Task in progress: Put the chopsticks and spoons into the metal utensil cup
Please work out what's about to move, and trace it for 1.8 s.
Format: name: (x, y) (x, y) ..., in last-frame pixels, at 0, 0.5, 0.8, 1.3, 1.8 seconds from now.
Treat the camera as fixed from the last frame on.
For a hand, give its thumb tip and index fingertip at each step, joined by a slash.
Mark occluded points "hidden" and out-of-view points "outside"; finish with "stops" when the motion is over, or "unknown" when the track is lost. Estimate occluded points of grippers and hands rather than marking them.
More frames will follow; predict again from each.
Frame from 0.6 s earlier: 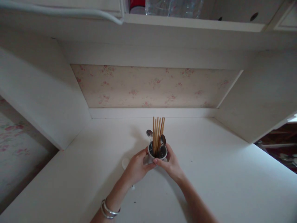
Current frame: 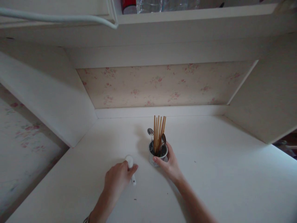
white ceramic soup spoon: (130, 166) (130, 153) (146, 131) (159, 140) (159, 151)
left hand: (134, 166)/(127, 174) (131, 155)/(129, 166) (149, 135)/(146, 144) (157, 143)/(155, 148) (156, 147)/(154, 145)

